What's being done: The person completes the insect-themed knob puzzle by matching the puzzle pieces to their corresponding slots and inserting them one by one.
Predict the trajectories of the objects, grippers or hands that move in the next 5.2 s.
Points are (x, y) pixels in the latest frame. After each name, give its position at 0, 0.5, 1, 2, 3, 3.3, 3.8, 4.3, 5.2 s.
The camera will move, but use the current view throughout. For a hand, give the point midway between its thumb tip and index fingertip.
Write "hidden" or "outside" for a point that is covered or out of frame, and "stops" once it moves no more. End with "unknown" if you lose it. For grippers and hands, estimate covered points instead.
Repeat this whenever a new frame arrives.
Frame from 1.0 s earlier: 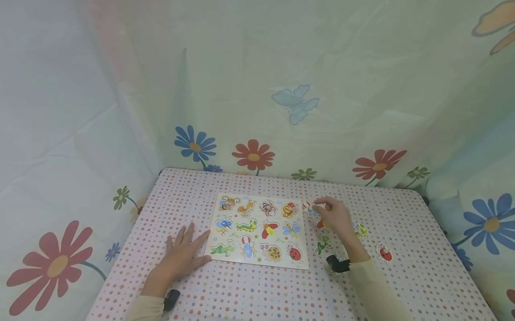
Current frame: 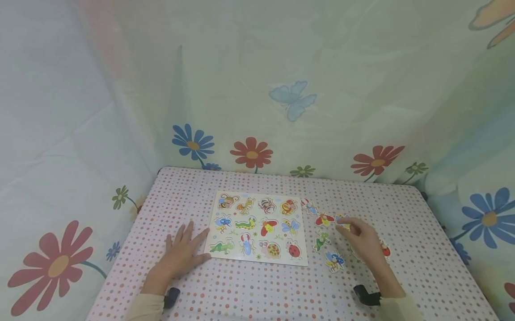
blue fly puzzle piece: (335, 260) (335, 260) (333, 261) (333, 260) (324, 250) (312, 242) (290, 230) (264, 221) (228, 218)
right hand: (348, 224) (346, 242) (346, 256) (344, 260) (335, 249) (324, 243) (302, 230) (275, 221) (238, 219)

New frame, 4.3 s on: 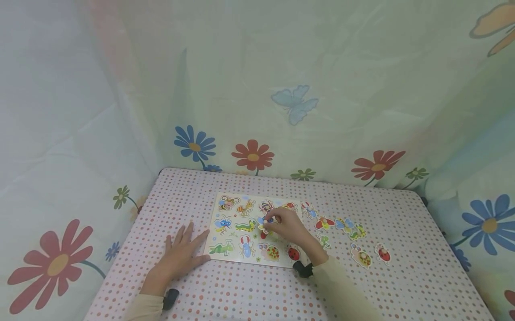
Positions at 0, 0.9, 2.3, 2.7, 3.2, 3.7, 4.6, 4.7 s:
blue fly puzzle piece: (264, 223) (228, 219) (223, 225) stops
right hand: (275, 224) (238, 221) (232, 227) (236, 221) (252, 214) (281, 212) (355, 214) (361, 215)

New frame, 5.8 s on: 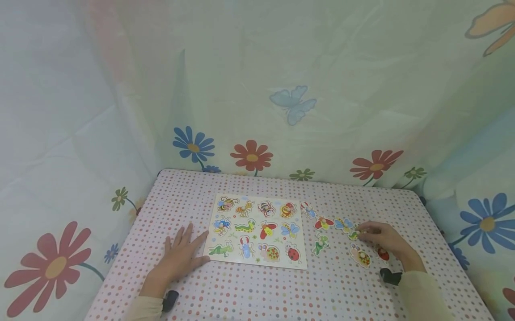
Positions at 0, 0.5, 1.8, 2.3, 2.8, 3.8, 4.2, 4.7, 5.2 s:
green caterpillar puzzle piece: (356, 234) (357, 234) (324, 224) (296, 222) (267, 219) (243, 226) stops
right hand: (368, 233) (368, 233) (335, 224) (307, 222) (277, 219) (254, 227) stops

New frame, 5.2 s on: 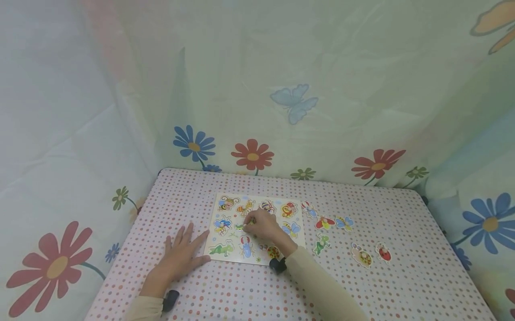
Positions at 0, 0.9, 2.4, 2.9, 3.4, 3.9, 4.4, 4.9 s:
red-winged firefly puzzle piece: (325, 222) (325, 222) (324, 223) (323, 222) (324, 222) (322, 221) (311, 223) (292, 223)
right hand: (255, 227) (274, 213) (338, 218) (336, 222) (339, 221) (337, 220) (323, 220) (302, 222)

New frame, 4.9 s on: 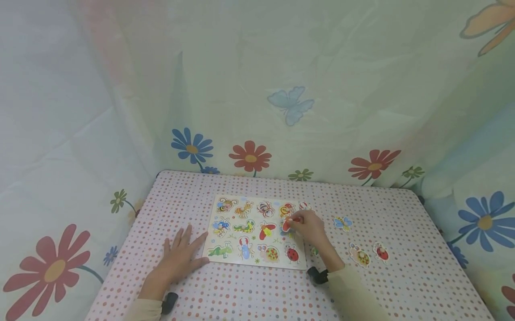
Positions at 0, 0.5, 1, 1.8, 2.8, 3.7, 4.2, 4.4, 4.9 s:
red-winged firefly puzzle piece: (290, 224) (271, 227) (267, 230) stops
right hand: (300, 222) (281, 224) (276, 227) (275, 228) (285, 218) (330, 212) (354, 215) (359, 219) (360, 224)

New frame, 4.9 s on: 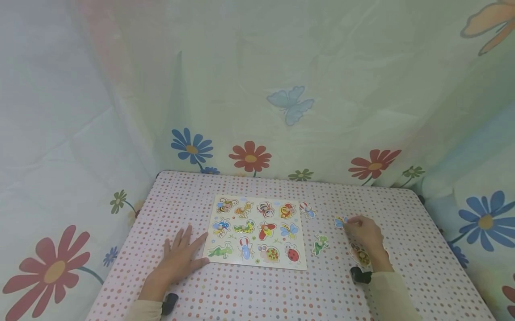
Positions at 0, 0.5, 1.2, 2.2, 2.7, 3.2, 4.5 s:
light blue dragonfly puzzle piece: (340, 224) (341, 223) (336, 221) (306, 223) (295, 228) (287, 230) (287, 231)
right hand: (360, 224) (359, 224) (355, 223) (323, 224) (311, 227) (304, 228) (302, 231)

